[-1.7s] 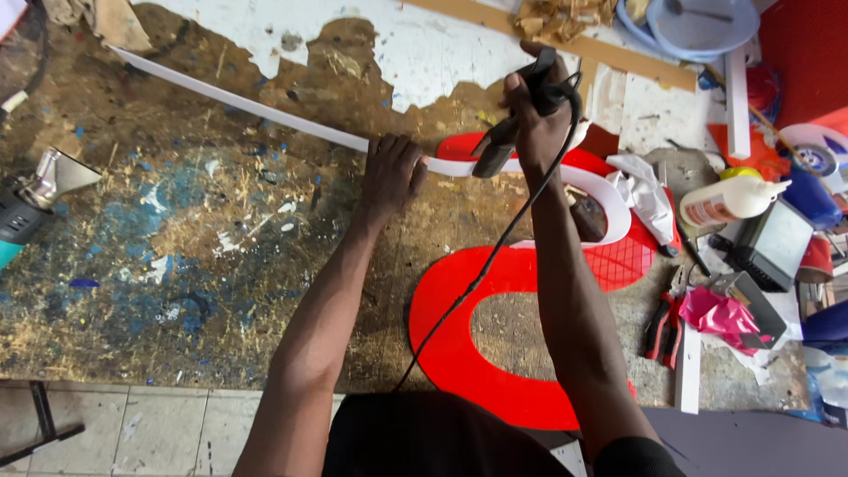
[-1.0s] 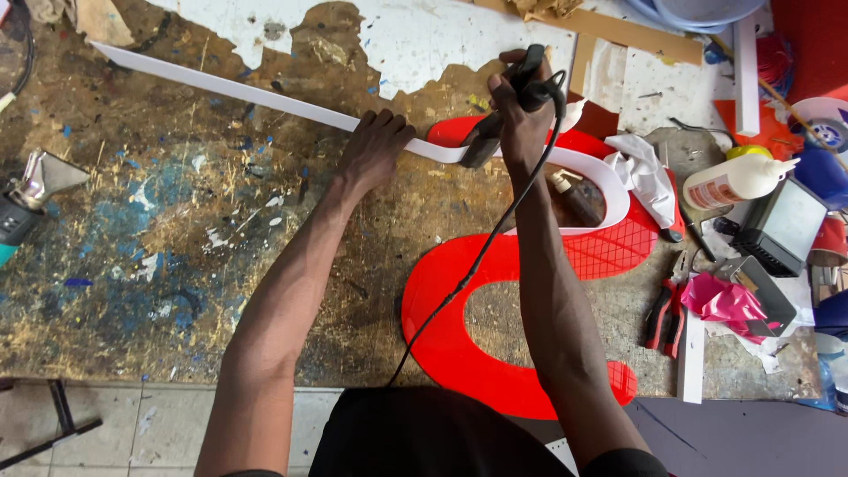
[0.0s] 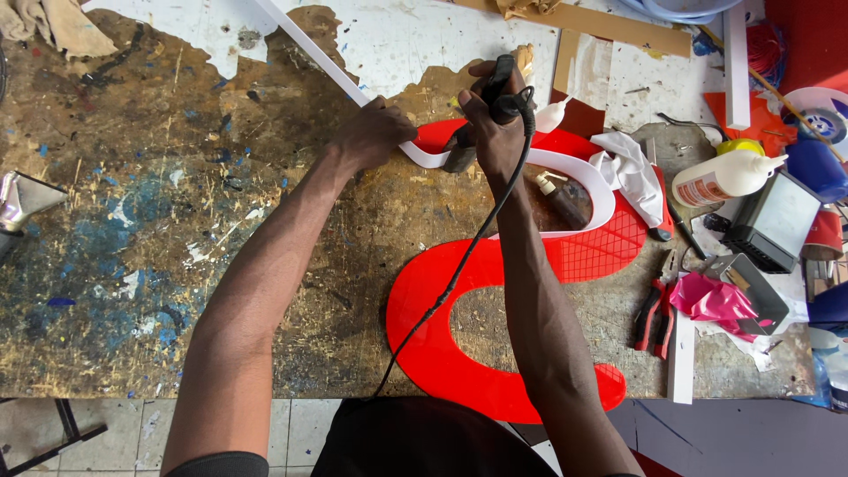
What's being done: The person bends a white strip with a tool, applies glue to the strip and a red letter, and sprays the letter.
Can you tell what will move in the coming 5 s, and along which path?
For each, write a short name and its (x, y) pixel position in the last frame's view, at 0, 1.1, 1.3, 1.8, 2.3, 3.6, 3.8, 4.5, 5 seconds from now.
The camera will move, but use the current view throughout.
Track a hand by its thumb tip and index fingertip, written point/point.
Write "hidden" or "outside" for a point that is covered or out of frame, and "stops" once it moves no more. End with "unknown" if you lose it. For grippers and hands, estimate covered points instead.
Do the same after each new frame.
black corded bending tool: (485, 110) (522, 134) (516, 133) (637, 174) (629, 181) (450, 200) (449, 199) (451, 201) (385, 199)
long white plastic strip: (396, 138) (404, 169) (410, 179) (413, 182) (341, 211) (307, 214) (302, 224) (312, 235) (297, 232)
red acrylic letter S: (497, 260) (497, 260) (512, 271) (537, 267) (498, 244) (464, 258) stops
left hand: (388, 137)/(399, 144) (412, 197)/(431, 164) (461, 278)/(478, 261) (512, 246)/(519, 234) (469, 230)/(467, 233) (314, 213)/(314, 206) (313, 222)/(308, 213) (310, 231)/(301, 218) (306, 230)/(299, 224)
right hand: (462, 94)/(471, 74) (508, 120)/(518, 93) (503, 109)/(512, 92) (657, 143)/(685, 124) (650, 147)/(674, 125) (443, 173)/(462, 150) (442, 174)/(460, 150) (433, 182)/(443, 158) (358, 188)/(368, 149)

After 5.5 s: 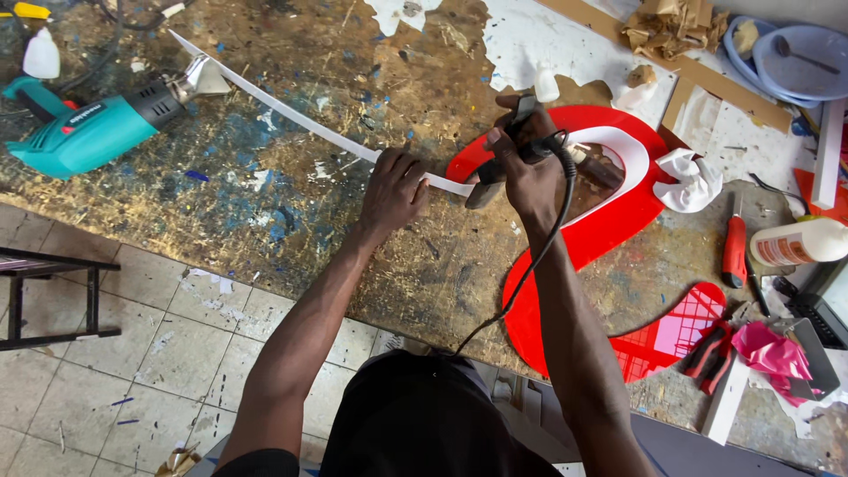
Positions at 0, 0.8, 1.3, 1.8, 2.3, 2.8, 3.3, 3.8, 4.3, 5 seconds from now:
black corded bending tool: (510, 150) (513, 151) (517, 153) (527, 153) (535, 146) (520, 156) (516, 146) (499, 146) (492, 146) (488, 122)
long white plastic strip: (424, 178) (421, 160) (431, 176) (432, 184) (432, 180) (427, 180) stops
left hand: (425, 176)/(426, 166) (344, 135)/(332, 112) (443, 178)/(430, 173) (439, 182)/(431, 178) (437, 180)/(430, 176) (437, 180)/(428, 175) (433, 183)/(430, 177) (428, 182)/(427, 179) stops
right hand: (491, 126)/(499, 104) (498, 135)/(513, 109) (498, 138)/(513, 116) (517, 124)/(516, 128) (529, 123)/(543, 96) (513, 134)/(518, 120) (506, 116)/(518, 123) (481, 115)/(493, 137) (475, 114)/(483, 136) (456, 103)/(468, 106)

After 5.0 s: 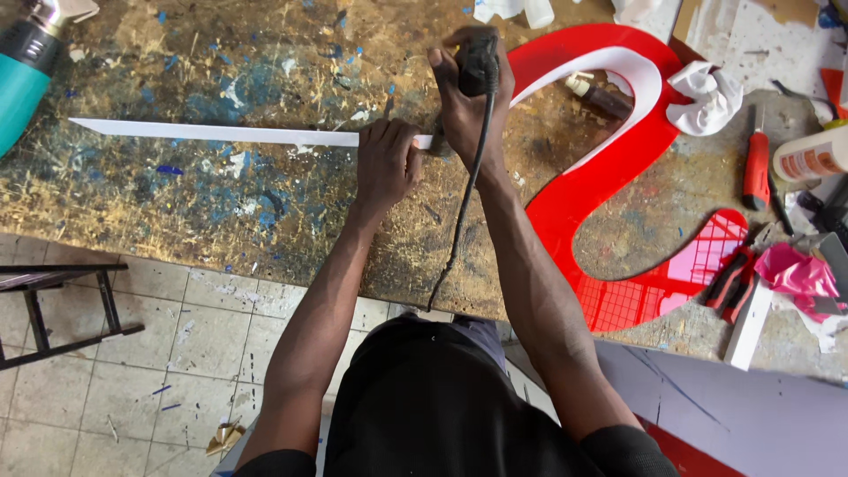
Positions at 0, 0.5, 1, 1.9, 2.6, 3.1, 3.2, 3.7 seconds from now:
black corded bending tool: (473, 74) (468, 82) (471, 82) (459, 90) stops
right hand: (434, 57)/(448, 57) (432, 58)/(442, 71) (430, 62)/(441, 65) (427, 79)/(436, 68) (425, 75)/(438, 71) stops

